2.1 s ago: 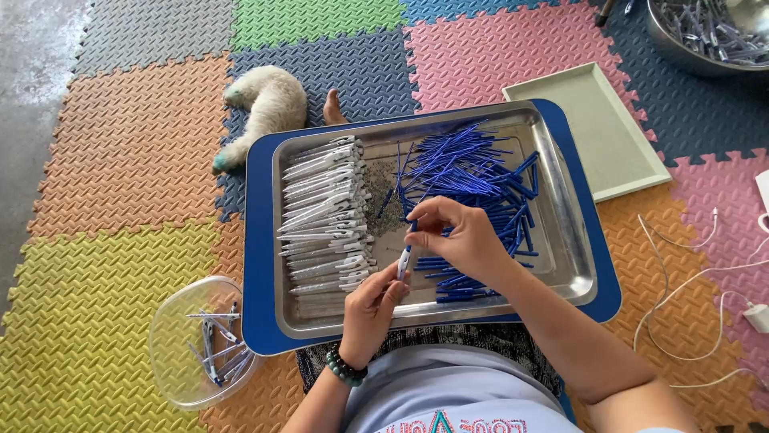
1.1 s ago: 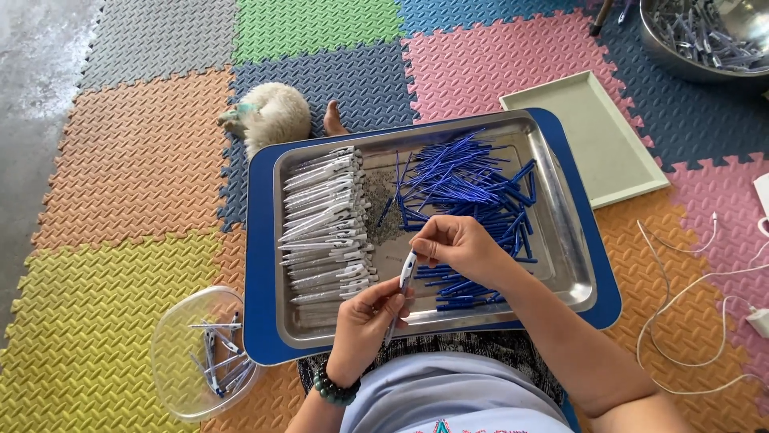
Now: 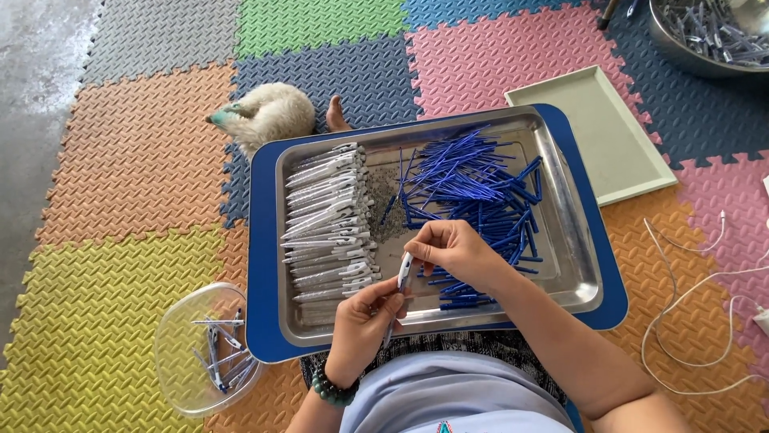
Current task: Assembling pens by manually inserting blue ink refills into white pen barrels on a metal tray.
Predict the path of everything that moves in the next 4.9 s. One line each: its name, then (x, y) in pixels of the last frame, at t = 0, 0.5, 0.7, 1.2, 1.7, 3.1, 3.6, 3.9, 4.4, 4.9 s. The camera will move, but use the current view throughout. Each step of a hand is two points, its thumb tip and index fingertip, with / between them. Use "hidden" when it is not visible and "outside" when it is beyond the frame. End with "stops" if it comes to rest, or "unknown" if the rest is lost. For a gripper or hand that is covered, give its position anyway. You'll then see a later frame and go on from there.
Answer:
white pen barrel: (401, 283) (403, 282) (335, 269) hidden hidden hidden hidden hidden hidden hidden
blue ink refill: hidden hidden hidden hidden hidden hidden hidden (443, 211) (446, 223) (417, 251)
left hand: (400, 302)/(404, 282) (402, 302)/(406, 283) (336, 293)/(335, 269) (229, 298)/(219, 287) (312, 255)/(321, 238) (405, 289)/(405, 269) (407, 293)/(402, 274) (406, 292)/(403, 272) (413, 294)/(412, 276) (413, 295)/(412, 276)
right hand: (409, 251)/(412, 256) (411, 247)/(412, 254) (456, 196)/(462, 155) (397, 257)/(398, 249) (441, 247)/(431, 241) (430, 242)/(424, 231) (452, 226)/(454, 220) (457, 215)/(458, 211) (471, 198)/(471, 193) (433, 232)/(420, 216)

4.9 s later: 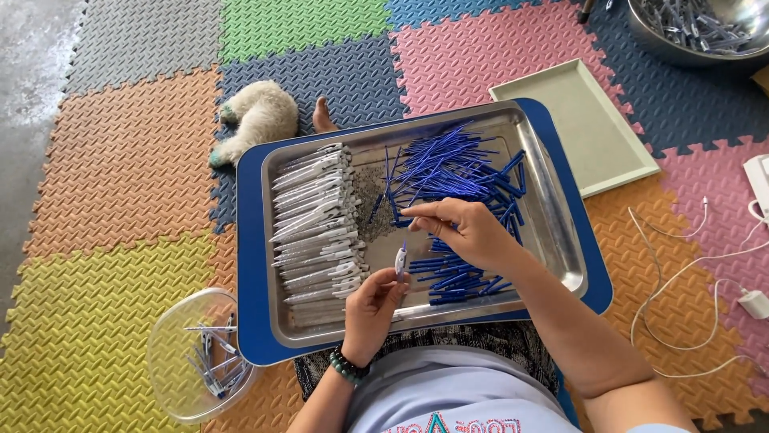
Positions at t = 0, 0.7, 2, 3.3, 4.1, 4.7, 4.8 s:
white pen barrel: (399, 271) (398, 264) (405, 268) (343, 268) (208, 283) hidden hidden
blue pen plunger: hidden (420, 238) (415, 239) hidden (196, 254) hidden hidden
left hand: (404, 291)/(401, 272) (401, 283)/(400, 269) (403, 286)/(402, 271) (347, 297)/(343, 272) (217, 305)/(210, 289) (325, 321)/(329, 309) (325, 326)/(330, 312)
right hand: (419, 227)/(405, 212) (424, 244)/(424, 240) (419, 231)/(413, 227) (437, 222)/(431, 211) (379, 230)/(374, 226) (386, 223)/(389, 220) (405, 227)/(401, 222)

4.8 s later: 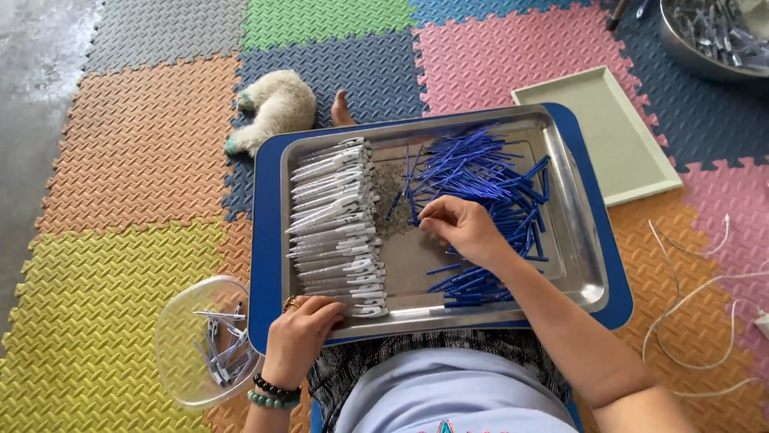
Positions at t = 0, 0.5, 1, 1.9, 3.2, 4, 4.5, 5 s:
white pen barrel: hidden (411, 272) (415, 273) (412, 269) (416, 271) (420, 271) stops
blue pen plunger: hidden hidden hidden hidden hidden (444, 245) (445, 241) (358, 244)
left hand: (336, 319)/(342, 305) (407, 296)/(414, 279) (414, 292)/(420, 275) (413, 282)/(419, 267) (413, 283)/(420, 270) (418, 285)/(422, 271) stops
right hand: (425, 225)/(421, 220) (436, 249)/(435, 240) (466, 245)/(458, 230) (515, 250)/(517, 249) (449, 251)/(448, 248) (459, 244)/(454, 242) (452, 233)/(451, 226) (447, 242)/(440, 243)

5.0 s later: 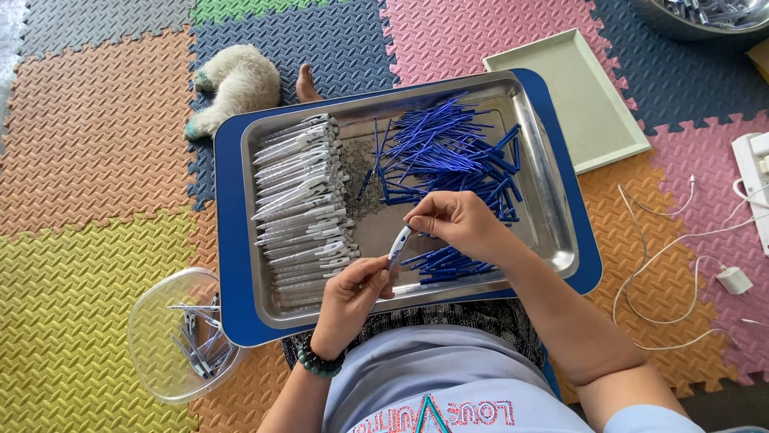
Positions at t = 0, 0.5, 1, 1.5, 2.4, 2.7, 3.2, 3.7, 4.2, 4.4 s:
white pen barrel: (394, 253) (393, 258) (178, 277) hidden hidden hidden hidden hidden hidden hidden
blue pen plunger: (324, 231) (247, 239) (177, 247) hidden hidden hidden hidden hidden hidden hidden
left hand: (385, 273)/(391, 258) (385, 278)/(391, 263) (179, 298)/(172, 287) (294, 260)/(302, 245) (378, 264)/(377, 249) (382, 264)/(384, 249) stops
right hand: (414, 222)/(407, 223) (413, 228)/(406, 227) (384, 206)/(383, 202) (374, 194)/(379, 198) (386, 200)/(384, 194) (389, 215)/(388, 209) (401, 222)/(391, 218) (444, 229)/(448, 228) (438, 230)/(445, 227) (426, 228)/(429, 223)

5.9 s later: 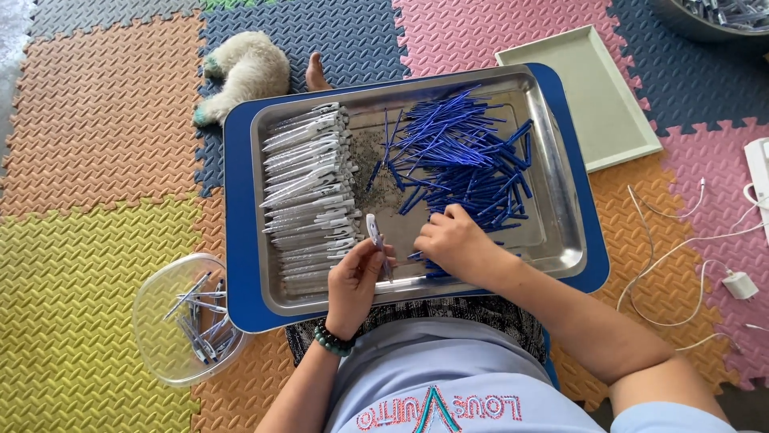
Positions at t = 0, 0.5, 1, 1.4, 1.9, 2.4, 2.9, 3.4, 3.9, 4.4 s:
white pen barrel: (377, 241) (388, 247) (396, 252) (395, 250) (400, 250) (400, 253) stops
blue pen plunger: hidden (417, 229) (412, 225) (411, 219) (413, 213) (412, 217) hidden hidden hidden hidden
left hand: (378, 255)/(382, 240) (387, 259)/(389, 244) (392, 263)/(396, 247) (392, 262)/(396, 247) (396, 273)/(404, 254) (395, 276)/(402, 257) (392, 275)/(400, 257) (391, 277)/(399, 260) stops
right hand: (421, 254)/(426, 245) (426, 234)/(424, 228) (426, 224)/(419, 219) (416, 221)/(411, 205) (416, 210)/(416, 198) (417, 212)/(408, 200) (417, 218)/(410, 220) (415, 223)/(413, 227) (415, 225)/(415, 231) (421, 226)/(410, 226)

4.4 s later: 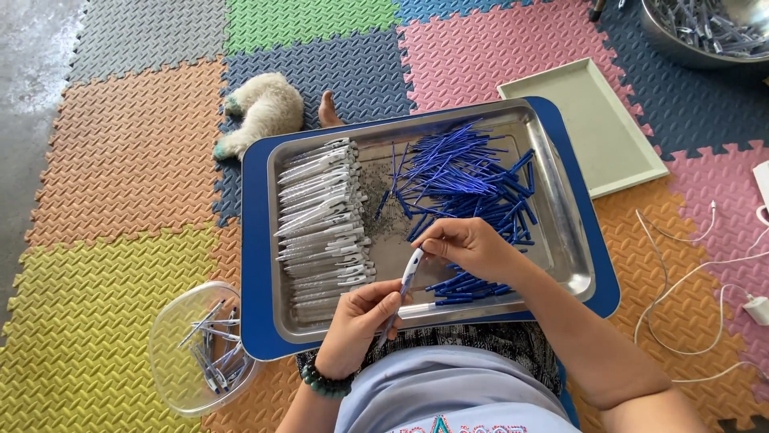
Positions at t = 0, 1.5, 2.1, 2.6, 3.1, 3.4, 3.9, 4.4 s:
white pen barrel: (406, 279) (207, 317) hidden hidden hidden hidden hidden hidden
white pen barrel: hidden hidden hidden hidden (328, 280) (398, 274) (406, 277) (412, 271)
left hand: (395, 299)/(406, 284) (197, 321)/(184, 310) (333, 286)/(335, 266) (327, 288)/(330, 265) (341, 276)/(338, 259) (403, 291)/(400, 269) (409, 292)/(408, 271) (416, 285)/(413, 264)
right hand: (428, 249)/(417, 249) (432, 220)/(433, 217) (401, 242)/(400, 237) (416, 243)/(410, 232) (417, 248)/(410, 239) (413, 259)/(408, 249) (412, 259)/(408, 244) (424, 261)/(419, 254)

